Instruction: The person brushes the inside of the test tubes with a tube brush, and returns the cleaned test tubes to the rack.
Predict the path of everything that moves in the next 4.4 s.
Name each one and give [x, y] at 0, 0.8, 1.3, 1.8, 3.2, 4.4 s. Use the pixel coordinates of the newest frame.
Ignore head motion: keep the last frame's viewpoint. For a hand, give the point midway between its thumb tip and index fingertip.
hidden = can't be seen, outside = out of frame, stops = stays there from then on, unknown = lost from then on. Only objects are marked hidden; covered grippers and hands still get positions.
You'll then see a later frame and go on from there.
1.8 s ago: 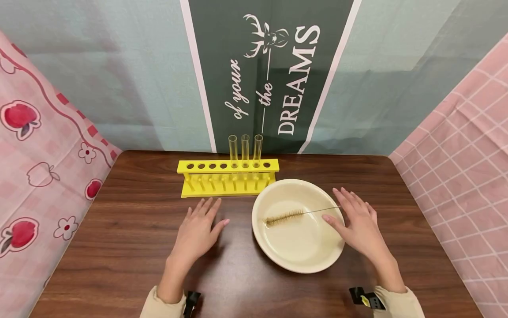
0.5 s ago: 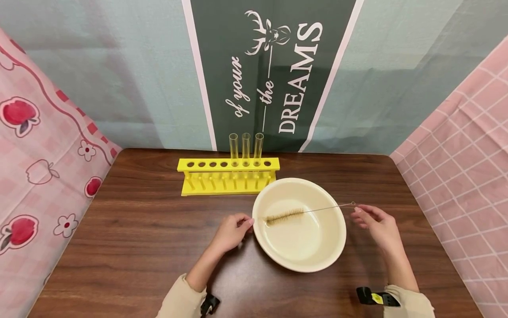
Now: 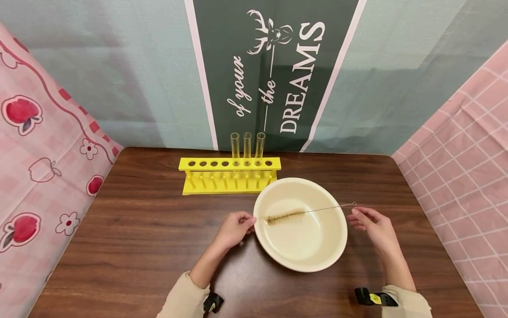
cream plastic basin: [301, 224] [277, 226] [258, 227] [252, 226] stops
wire tube brush: [303, 212] [283, 214] [267, 214] [261, 213] stops
left hand: [260, 223] [235, 222] [217, 221] [210, 221] [209, 220] [204, 209]
right hand: [361, 212] [346, 216] [331, 209] [314, 210] [308, 213] [309, 214]

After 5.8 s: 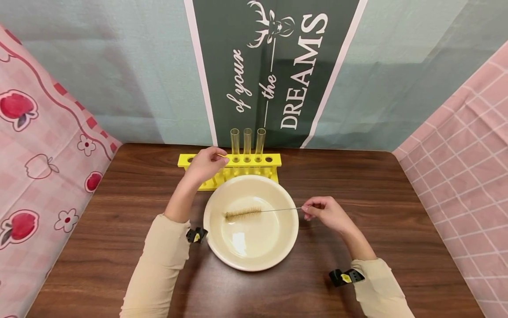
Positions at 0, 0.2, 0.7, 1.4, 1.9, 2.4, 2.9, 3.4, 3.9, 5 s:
clear glass test tube: [236, 150] [236, 150] [236, 150] [236, 149] [236, 149] [234, 148] [233, 144] [231, 138] [223, 132] [214, 161]
left hand: [230, 158] [234, 154] [237, 154] [241, 157] [241, 157] [241, 156] [240, 153] [238, 147] [230, 142] [211, 171]

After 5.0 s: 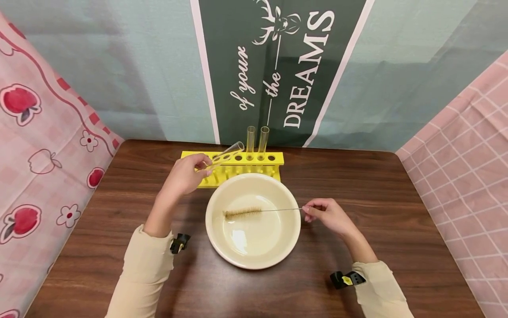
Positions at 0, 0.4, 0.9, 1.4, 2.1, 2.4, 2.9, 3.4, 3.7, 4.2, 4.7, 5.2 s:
wire tube brush: [262, 210] [263, 210] [269, 208] [270, 210] [272, 208] [272, 208] [274, 209] [279, 202] stops
clear glass test tube: [217, 159] [212, 183] [207, 194] [199, 199] [197, 203] stops
left hand: [213, 168] [205, 187] [199, 199] [197, 205] [196, 210] [196, 211] [194, 211] [195, 210] [194, 210] [198, 209] stops
right hand: [309, 213] [311, 209] [318, 206] [320, 207] [322, 211] [322, 212] [326, 210] [331, 205] stops

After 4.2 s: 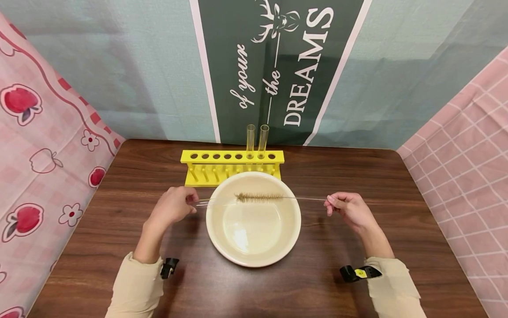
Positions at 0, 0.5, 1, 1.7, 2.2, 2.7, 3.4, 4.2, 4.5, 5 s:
left hand: [198, 208] [199, 209] [199, 209] [201, 209] [202, 210] [203, 210] [205, 208] [206, 209] [205, 209] [210, 207]

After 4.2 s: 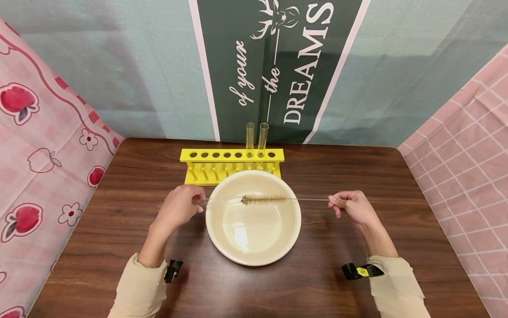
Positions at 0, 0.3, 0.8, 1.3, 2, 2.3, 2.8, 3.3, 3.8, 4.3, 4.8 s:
wire tube brush: [285, 199] [285, 198] [281, 198] [281, 198] [282, 197] [282, 197] [281, 198] [281, 197] [277, 196] [272, 195] [264, 196]
clear glass test tube: [204, 202] [204, 203] [207, 202] [207, 202] [207, 201] [207, 201] [206, 203] [207, 201] [208, 199] [210, 198] [216, 199]
left hand: [205, 208] [205, 208] [209, 206] [211, 206] [211, 205] [211, 205] [207, 205] [208, 204] [211, 202] [213, 201] [217, 201]
right hand: [335, 202] [334, 202] [331, 202] [333, 203] [333, 202] [333, 202] [332, 202] [334, 202] [329, 199] [324, 198] [315, 199]

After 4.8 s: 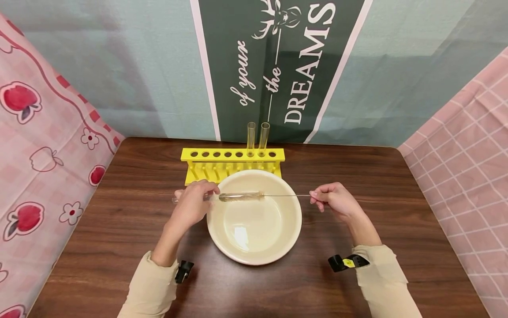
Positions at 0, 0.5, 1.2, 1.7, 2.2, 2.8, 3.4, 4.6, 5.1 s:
wire tube brush: [264, 195] [260, 198] [249, 200] [245, 202] [245, 201] [247, 199] [249, 198] [253, 197] [258, 198]
clear glass test tube: [217, 198] [221, 200] [232, 201] [237, 203] [237, 202] [237, 199] [234, 199] [229, 198] [224, 200]
left hand: [218, 200] [222, 202] [233, 205] [238, 208] [241, 207] [242, 204] [241, 204] [236, 203] [229, 203]
right hand: [316, 198] [312, 200] [300, 203] [297, 204] [297, 205] [298, 203] [300, 203] [306, 201] [313, 200]

